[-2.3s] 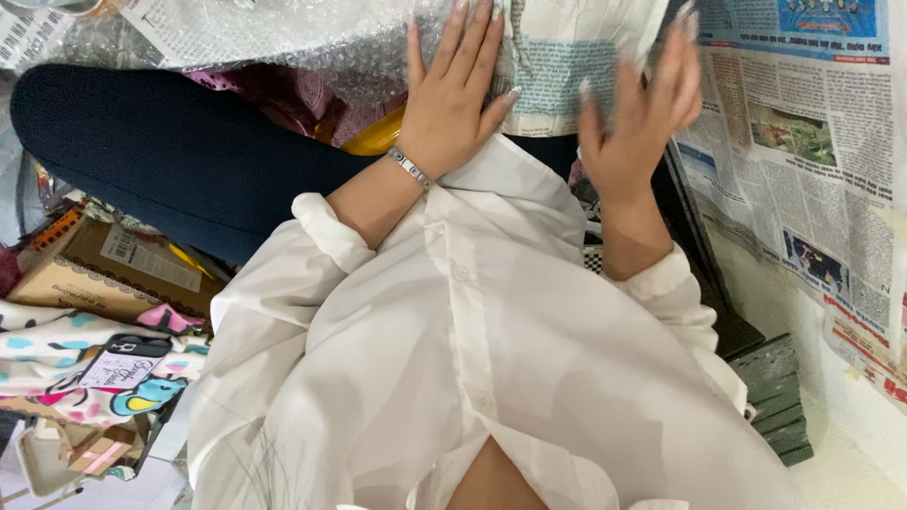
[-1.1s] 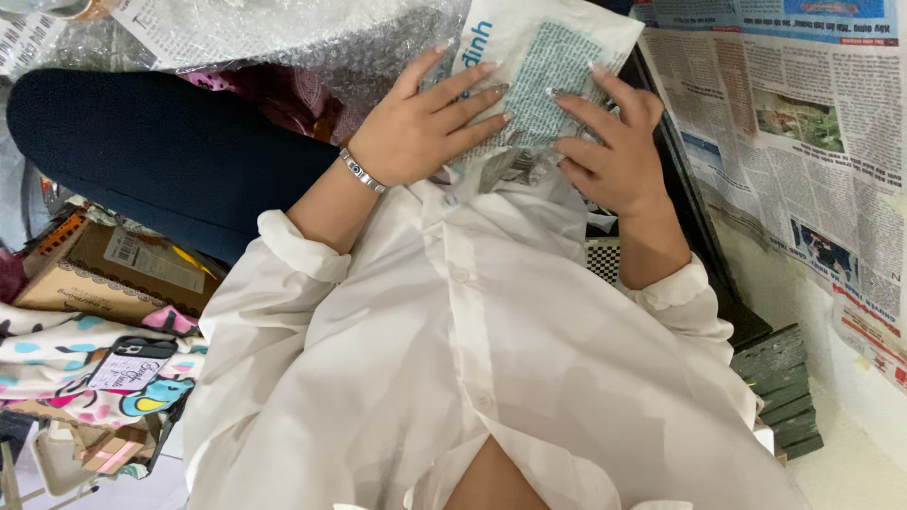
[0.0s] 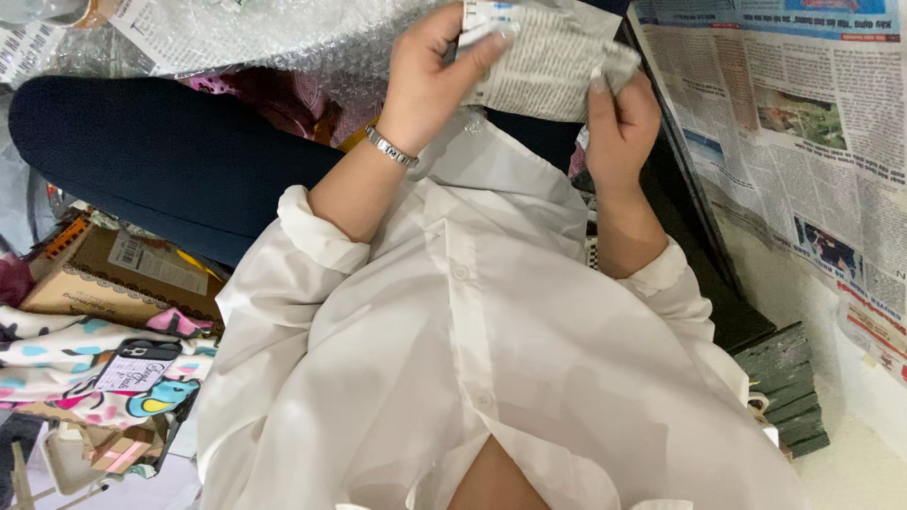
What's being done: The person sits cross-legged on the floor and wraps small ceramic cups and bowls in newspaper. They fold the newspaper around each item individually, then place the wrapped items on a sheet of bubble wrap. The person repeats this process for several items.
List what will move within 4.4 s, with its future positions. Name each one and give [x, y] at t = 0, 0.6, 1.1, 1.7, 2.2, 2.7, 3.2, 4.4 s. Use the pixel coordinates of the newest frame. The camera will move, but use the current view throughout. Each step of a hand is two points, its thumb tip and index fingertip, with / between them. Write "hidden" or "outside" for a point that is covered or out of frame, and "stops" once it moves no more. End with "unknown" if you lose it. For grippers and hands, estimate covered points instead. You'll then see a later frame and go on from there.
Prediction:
newspaper sheet with blue print: [546, 64] [526, 38] [533, 52] [550, 57] [493, 34] [548, 52] [572, 56] [556, 50]
left hand: [499, 44]/[494, 33] [542, 97]/[563, 38] [544, 83]/[540, 4] [545, 86]/[529, 0] [540, 88]/[532, 10] [542, 87]/outside [509, 137]/[565, 76] [523, 44]/[461, 19]
right hand: [594, 81]/[595, 92] [590, 62]/[602, 21] [559, 20]/outside outside [457, 49]/outside [587, 56]/outside [577, 132]/[590, 97] [571, 72]/[609, 50]

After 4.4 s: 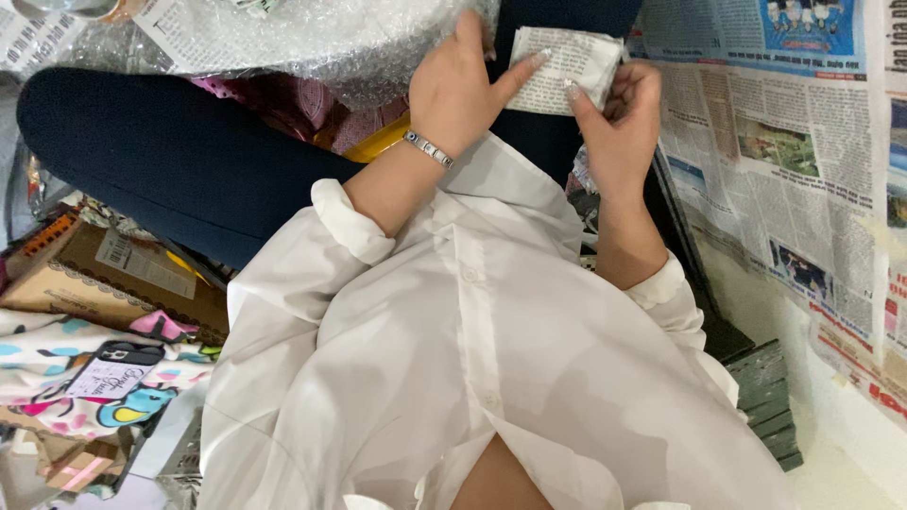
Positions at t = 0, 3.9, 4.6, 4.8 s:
stack of folded newspaper pieces: hidden [115, 84] [148, 102] [140, 101]
white cup with blue rim: hidden [165, 24] outside outside
left hand: [534, 63]/[478, 35] [190, 31]/[144, 28] [192, 132]/[117, 115] [194, 140]/[116, 121]
right hand: [575, 92]/[611, 75] [341, 50]/[335, 23] outside [244, 58]/outside

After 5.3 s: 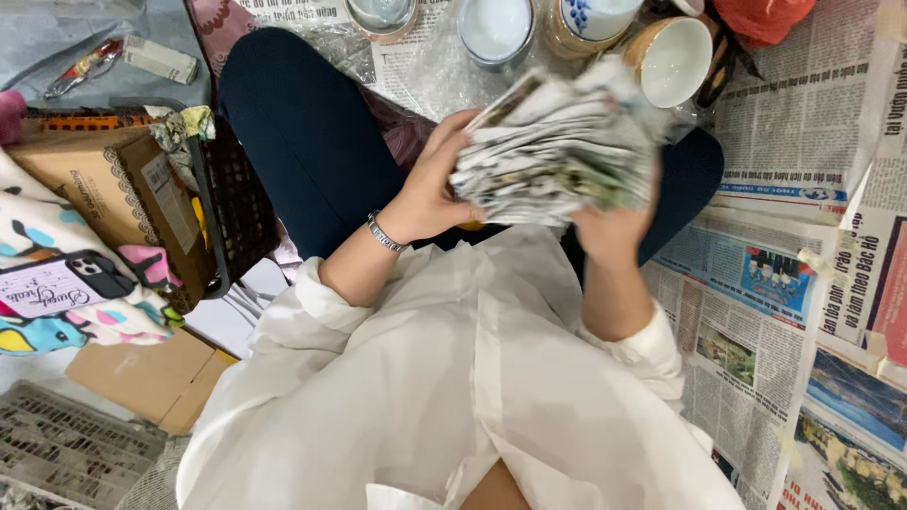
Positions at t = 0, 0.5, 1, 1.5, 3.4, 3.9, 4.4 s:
left hand: [490, 207]/[479, 127] [420, 126]/[426, 122] [457, 144]/[449, 141] [470, 185]/[461, 184] [359, 25]/[351, 14] [504, 154]/[502, 152] [477, 140]/[493, 154]
right hand: [558, 194]/[624, 130] [518, 29]/outside [484, 192]/[480, 178] [483, 196]/[483, 186] [500, 176]/[504, 146] [542, 149]/[536, 138] [533, 151]/[541, 127]

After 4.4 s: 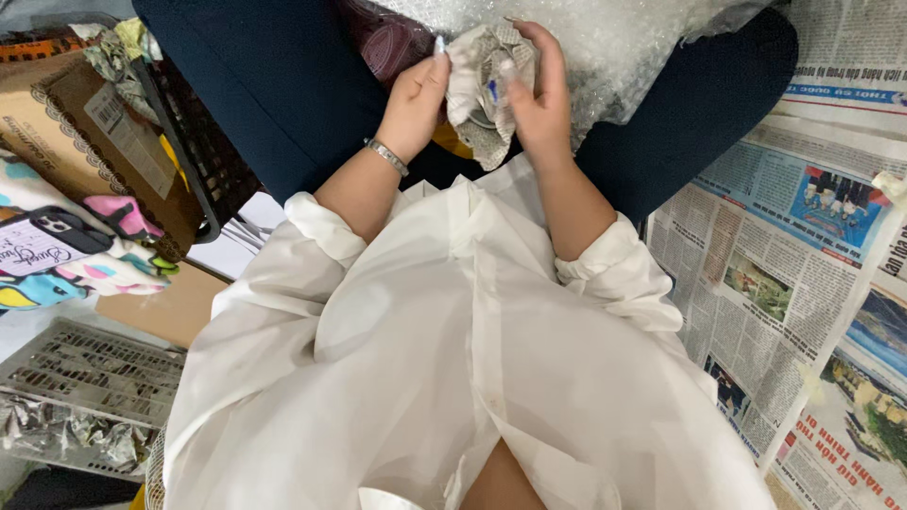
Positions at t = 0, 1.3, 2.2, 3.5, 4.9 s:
crumpled black-and-white newspaper sheet: [486, 88] [475, 81] [502, 65] [481, 40] [461, 45]
small green ceramic cup: [485, 102] [461, 112] [478, 95] [434, 61] hidden
left hand: [445, 60]/[469, 75] [448, 59]/[466, 51] [497, 106]/[457, 112] [445, 52]/[425, 81] outside
right hand: [515, 68]/[525, 33] [515, 63]/[503, 59] [534, 57]/[525, 44] [489, 90]/[483, 77] [478, 97]/[472, 84]

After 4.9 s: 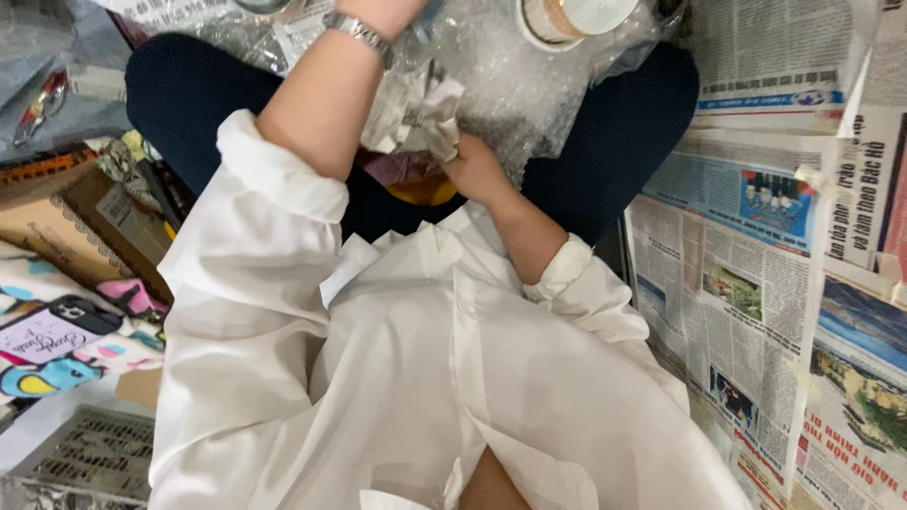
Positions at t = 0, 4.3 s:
crumpled black-and-white newspaper sheet: [414, 111] [619, 134]
left hand: outside/[416, 16] [319, 111]/[299, 83]
right hand: [436, 151]/[431, 141] [629, 181]/[652, 157]

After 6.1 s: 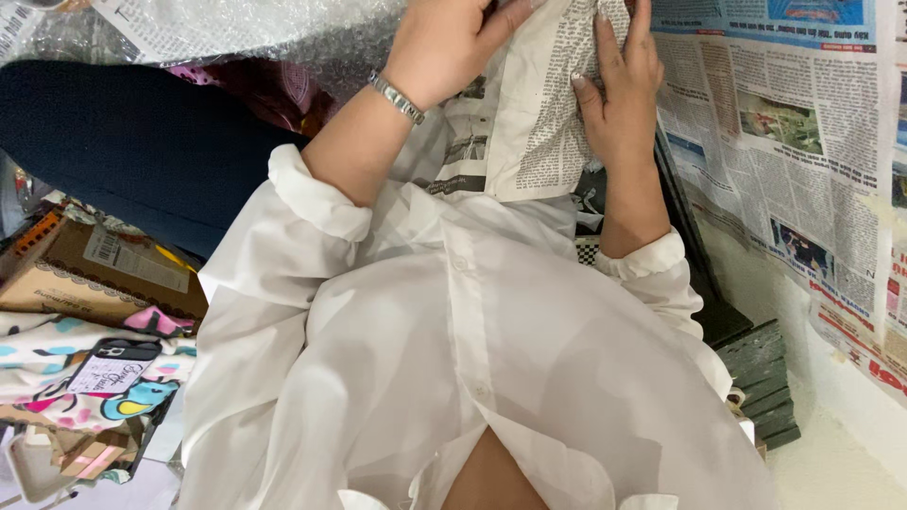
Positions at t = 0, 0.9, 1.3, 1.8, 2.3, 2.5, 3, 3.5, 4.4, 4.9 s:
crumpled black-and-white newspaper sheet: [524, 99] [543, 102] [533, 109] [557, 71] [552, 68] [552, 68] [559, 75] [555, 79] [584, 88] [580, 83]
right hand: [576, 75]/[604, 27] [599, 130]/[576, 117] [586, 125]/[570, 106] [615, 90]/[615, 82] [625, 63]/[618, 64] [619, 55]/[626, 80] [625, 67]/[647, 72] [546, 135]/[588, 75] [653, 111]/[654, 70] [610, 101]/[666, 67]

